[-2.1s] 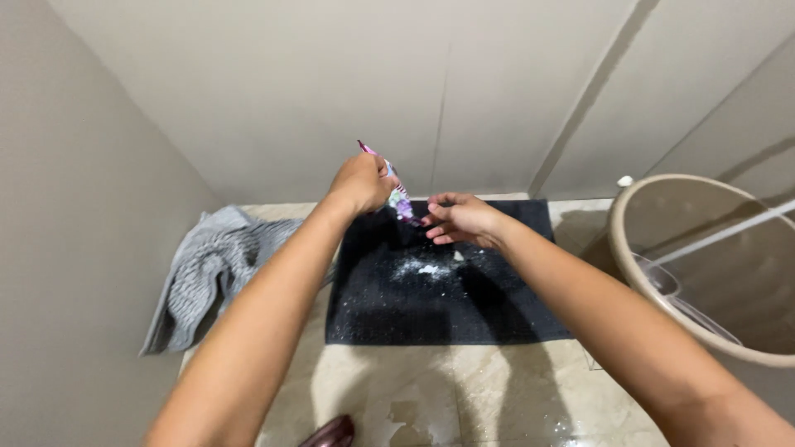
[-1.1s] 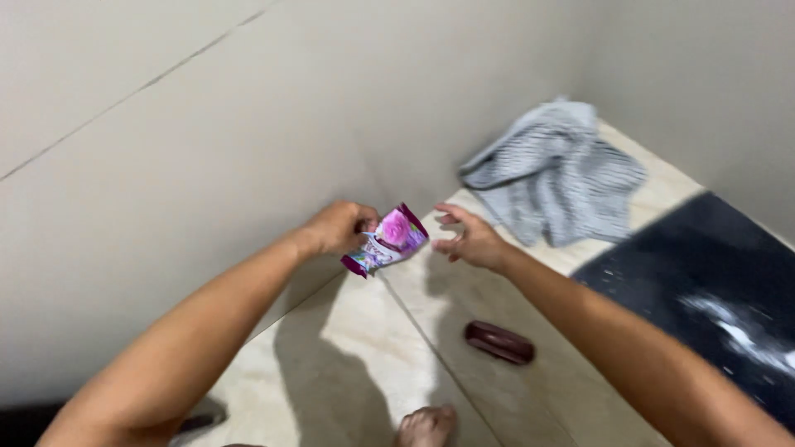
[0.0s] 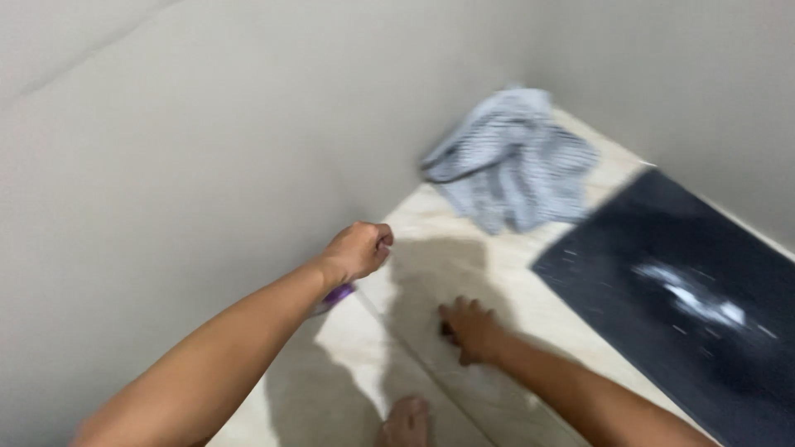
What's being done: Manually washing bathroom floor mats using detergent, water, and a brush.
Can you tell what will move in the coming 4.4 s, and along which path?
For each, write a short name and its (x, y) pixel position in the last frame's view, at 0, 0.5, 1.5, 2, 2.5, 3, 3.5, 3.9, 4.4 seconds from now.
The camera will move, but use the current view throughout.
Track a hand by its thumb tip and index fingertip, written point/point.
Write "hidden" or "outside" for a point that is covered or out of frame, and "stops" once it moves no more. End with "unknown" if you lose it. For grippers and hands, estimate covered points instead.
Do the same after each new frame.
maroon scrub brush: (452, 330) (686, 336) outside stops
left hand: (385, 249)/(388, 245) (560, 287)/(545, 280) (631, 317)/(648, 289) (714, 372)/(718, 326) (740, 393)/(768, 378) (724, 382)/(751, 362) (704, 355)/(725, 336) (712, 367)/(737, 344) (676, 357)/(700, 335)
right hand: (465, 364)/(442, 307) (669, 339)/(712, 326) outside outside outside outside outside outside outside

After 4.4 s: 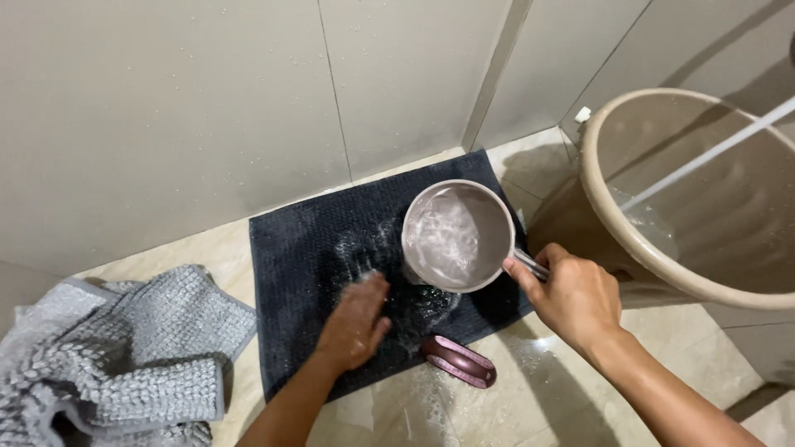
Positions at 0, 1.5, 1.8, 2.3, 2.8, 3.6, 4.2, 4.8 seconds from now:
maroon scrub brush: (458, 361) (458, 361) (458, 361) (429, 345) (428, 344) (446, 311) (365, 257) (415, 229)
pale pink water dipper with handle: (458, 236) (681, 208) (608, 221) stops
left hand: (388, 319)/(382, 281) (396, 313)/(391, 271) (358, 334)/(367, 307) (388, 315)/(386, 290) (436, 289)/(439, 264) (355, 322)/(360, 245) (339, 332)/(307, 257) (321, 340)/(296, 257)
right hand: (505, 265)/(542, 271) (741, 239)/(743, 238) (544, 268)/(542, 255) (429, 366)/(430, 339) (419, 355)/(431, 335) (444, 330)/(455, 302) (389, 256)/(387, 254) (411, 232)/(417, 224)

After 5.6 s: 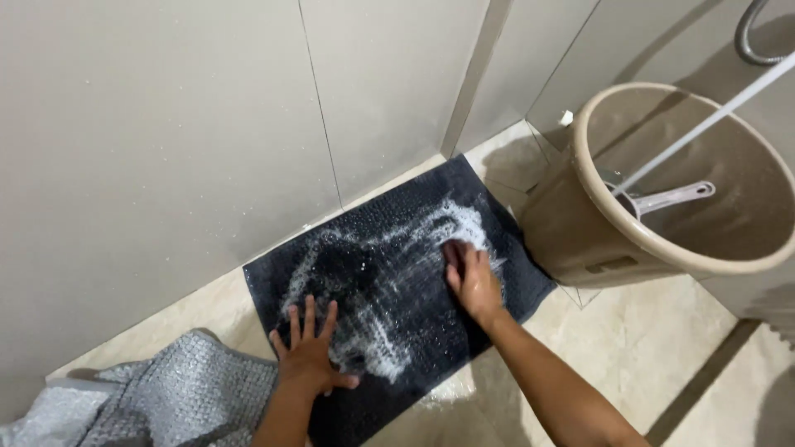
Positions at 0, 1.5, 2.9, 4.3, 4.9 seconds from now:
maroon scrub brush: (456, 256) (355, 279) (412, 303) (462, 257) (366, 315)
left hand: (355, 392)/(331, 305) (347, 372)/(303, 300) (348, 383)/(324, 303) (345, 385)/(350, 313) (347, 378)/(341, 296)
right hand: (452, 264)/(462, 245) (363, 298)/(357, 284) (414, 311)/(409, 304) (452, 262)/(465, 251) (410, 265)/(403, 274)

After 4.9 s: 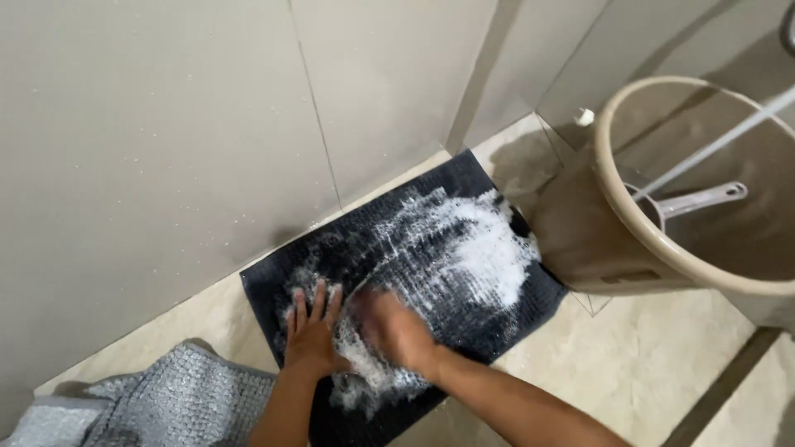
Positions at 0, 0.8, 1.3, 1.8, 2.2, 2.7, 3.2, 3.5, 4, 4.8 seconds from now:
maroon scrub brush: (366, 309) (367, 234) (344, 284) (376, 309) (376, 347) (361, 398) (338, 393) (323, 438) outside (556, 329)
black floor mat: (404, 292) (404, 292) (404, 292) (404, 292) (404, 292) (404, 292) (404, 292) (404, 292) (404, 292) (416, 319)
left hand: (348, 374)/(339, 289) (350, 370)/(325, 278) (350, 358)/(326, 275) (342, 355)/(327, 281) (342, 400)/(336, 312) (292, 409)/(316, 355) (281, 417)/(284, 366) (278, 408)/(286, 364) (291, 401)/(284, 375) (322, 355)/(310, 332)
right hand: (412, 255)/(405, 265) (364, 242)/(365, 235) (352, 307)/(348, 270) (388, 317)/(384, 294) (393, 348)/(388, 335) (398, 390)/(398, 375) (358, 371)/(337, 382) outside/(318, 427) outside/(359, 433) (562, 316)/(552, 315)

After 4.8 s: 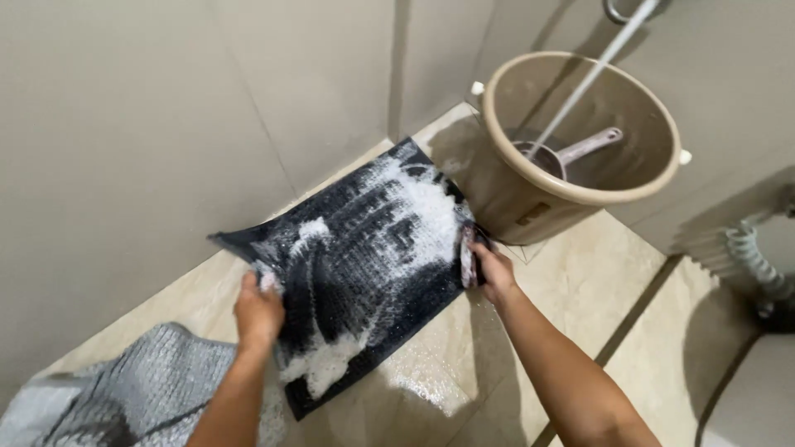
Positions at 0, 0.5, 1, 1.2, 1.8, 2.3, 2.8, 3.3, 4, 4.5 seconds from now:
maroon scrub brush: (470, 255) (556, 308) (550, 385) (539, 356) (553, 306) (511, 289) (516, 314) (400, 269) (458, 247) (427, 258)
black floor mat: (360, 267) (410, 290) (441, 289) (411, 285) (393, 286) (384, 281) (381, 288) (403, 268) stops
left hand: (269, 288)/(258, 273) (312, 278)/(306, 251) (345, 222)/(347, 199) (300, 226)/(297, 206) (335, 241)/(321, 226) (287, 261)/(284, 242) (255, 267)/(282, 262) (357, 297)/(386, 229) (369, 292)/(387, 219) (370, 285)/(393, 214)
right hand: (471, 242)/(467, 245) (554, 293)/(550, 296) (539, 374)/(544, 367) (529, 357)/(528, 346) (539, 307)/(548, 285) (495, 292)/(515, 293) (496, 315)/(520, 322) (404, 271)/(403, 258) (455, 245)/(444, 241) (447, 264)/(425, 273)

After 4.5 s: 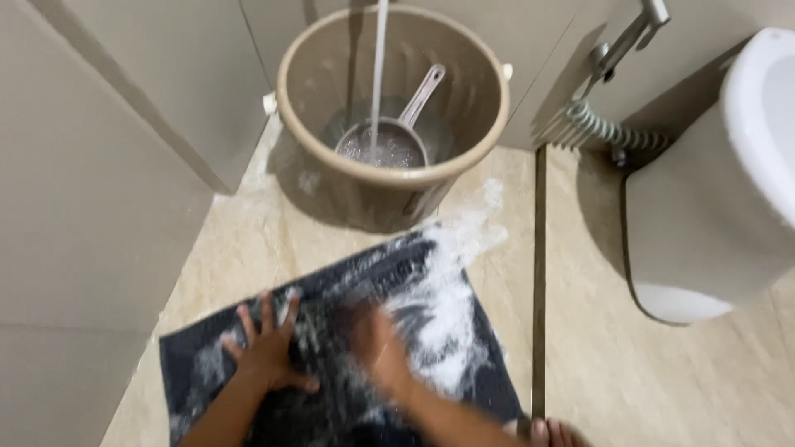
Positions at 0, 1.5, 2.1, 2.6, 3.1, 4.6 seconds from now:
maroon scrub brush: (356, 318) (346, 329) (313, 332) (384, 275) (418, 264) (430, 270)
right hand: (379, 312)/(363, 334) (384, 306)/(369, 305) (310, 348)/(302, 328) (390, 272)/(377, 288) (424, 259)/(415, 260) (445, 261)/(425, 252)

